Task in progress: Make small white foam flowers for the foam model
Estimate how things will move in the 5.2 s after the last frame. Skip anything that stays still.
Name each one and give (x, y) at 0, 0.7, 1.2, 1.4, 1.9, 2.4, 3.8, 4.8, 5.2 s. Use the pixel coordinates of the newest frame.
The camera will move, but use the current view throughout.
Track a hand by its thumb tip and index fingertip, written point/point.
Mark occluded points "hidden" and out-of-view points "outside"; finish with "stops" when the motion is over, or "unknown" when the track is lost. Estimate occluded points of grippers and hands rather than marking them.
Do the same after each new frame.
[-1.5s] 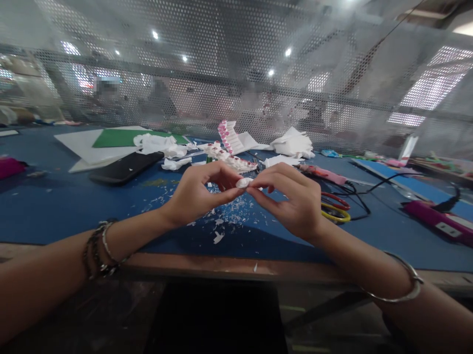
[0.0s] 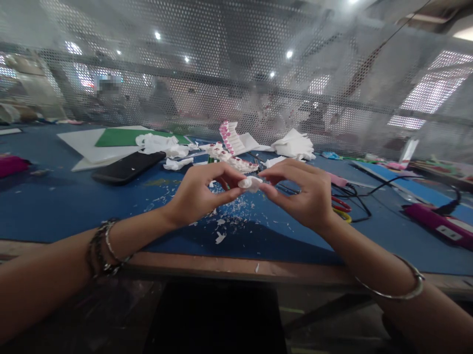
small white rolled foam flower: (249, 184) (251, 184) (252, 185) (252, 186) (250, 192) (249, 194) (251, 186) (249, 192) (248, 192)
left hand: (243, 190)/(245, 185) (241, 191)/(246, 186) (240, 194)/(247, 189) (241, 194)/(247, 189) (244, 199)/(248, 194) (243, 200)/(248, 193) (244, 196)/(243, 182) (243, 196)/(251, 186) (244, 197)/(250, 189)
right hand: (258, 184)/(260, 184) (269, 171)/(279, 180) (265, 175)/(272, 185) (270, 171)/(276, 191) (247, 200)/(243, 192) (251, 197)/(246, 196) (251, 194)/(251, 188) (245, 203)/(258, 197) (242, 202)/(259, 197)

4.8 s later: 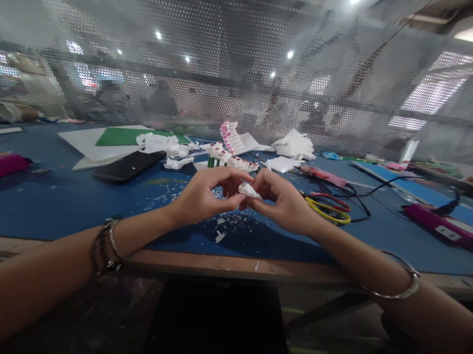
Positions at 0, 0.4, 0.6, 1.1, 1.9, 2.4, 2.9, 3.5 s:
left hand: (242, 196)/(251, 185) (243, 196)/(250, 188) (242, 195)/(249, 189) (241, 196)/(248, 189) (246, 193)/(246, 186) (246, 199)/(257, 189) (247, 203)/(259, 196) (244, 202)/(261, 197)
right hand: (245, 202)/(257, 196) (241, 201)/(258, 196) (240, 202)/(258, 198) (242, 202)/(257, 197) (241, 199)/(247, 211) (245, 198)/(244, 206) (242, 205)/(242, 211) (244, 203)/(244, 213)

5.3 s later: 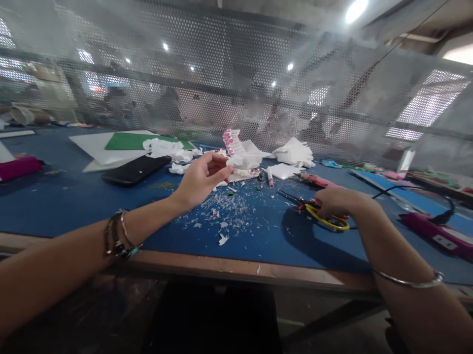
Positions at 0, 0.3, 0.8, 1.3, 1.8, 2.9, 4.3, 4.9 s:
small white rolled foam flower: (236, 161) (235, 158) (244, 139) (258, 134) (262, 142) (257, 157) (258, 162) (261, 161)
scissors with yellow and red handles: (316, 210) (306, 197) (283, 178) (282, 184) (277, 187) stops
left hand: (232, 169)/(228, 165) (230, 165)/(229, 164) (238, 147)/(239, 153) (254, 140)/(252, 147) (262, 151)/(260, 154) (258, 159)/(257, 160) (258, 165)/(258, 169) (262, 164)/(261, 168)
right hand: (318, 214)/(327, 215) (309, 196)/(318, 199) (275, 175)/(274, 187) (264, 197)/(264, 189) (258, 202)/(260, 189) (258, 188)/(275, 202) (262, 183)/(278, 206) (256, 196)/(267, 200)

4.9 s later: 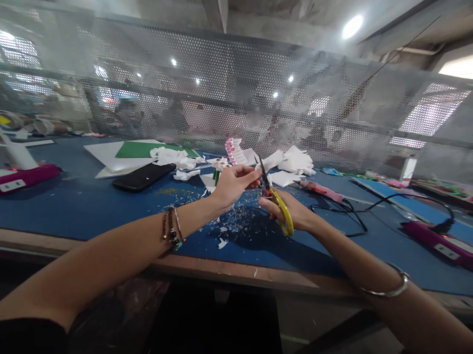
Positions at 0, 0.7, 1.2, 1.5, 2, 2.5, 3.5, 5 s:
small white rolled foam flower: (259, 169) (256, 172) (257, 170) (258, 170) (255, 173) (255, 172) (259, 174) (270, 180)
scissors with yellow and red handles: (273, 196) (275, 196) (271, 195) (275, 192) (275, 191) (274, 195) (286, 202) (285, 206)
left hand: (260, 172)/(259, 175) (257, 176)/(257, 181) (260, 173)/(258, 177) (260, 174)/(256, 179) (258, 174)/(254, 176) (258, 175)/(253, 177) (260, 179)/(256, 177) (270, 191)/(266, 187)
right hand: (254, 202)/(265, 206) (257, 190)/(278, 207) (255, 193)/(267, 207) (259, 189)/(278, 207) (260, 190)/(276, 201) (263, 192)/(267, 211) (285, 194)/(297, 200) (274, 185)/(275, 180)

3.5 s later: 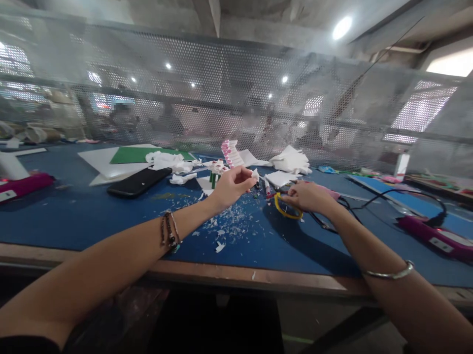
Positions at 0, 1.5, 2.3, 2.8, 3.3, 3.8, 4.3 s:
small white rolled foam flower: (255, 175) (266, 181) (266, 181) (265, 182) (266, 186) (266, 189) (264, 190)
left hand: (256, 180)/(252, 179) (266, 192)/(262, 188) (266, 186)/(264, 186) (262, 187)/(273, 182) (261, 194)/(280, 179) (261, 196)/(277, 187) (260, 195)/(270, 188)
right hand: (282, 194)/(294, 200) (269, 186)/(270, 181) (270, 190)/(271, 174) (266, 188)/(269, 188) (265, 190)/(274, 194) (264, 192)/(273, 196) (263, 194)/(267, 195)

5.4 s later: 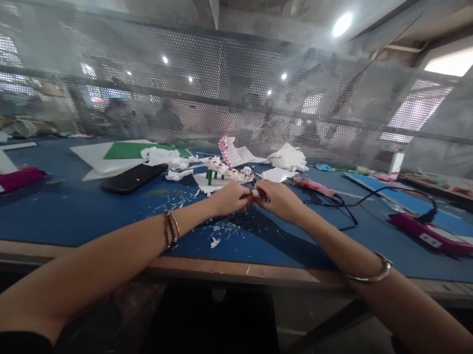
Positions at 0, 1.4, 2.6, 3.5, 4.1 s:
left hand: (251, 198)/(251, 209) (254, 180)/(259, 185) (261, 185)/(261, 191) (261, 179)/(261, 191) (264, 179)/(246, 197)
right hand: (256, 199)/(256, 198) (253, 194)/(250, 180) (255, 190)/(254, 190) (254, 192)/(253, 183) (252, 194)/(255, 197)

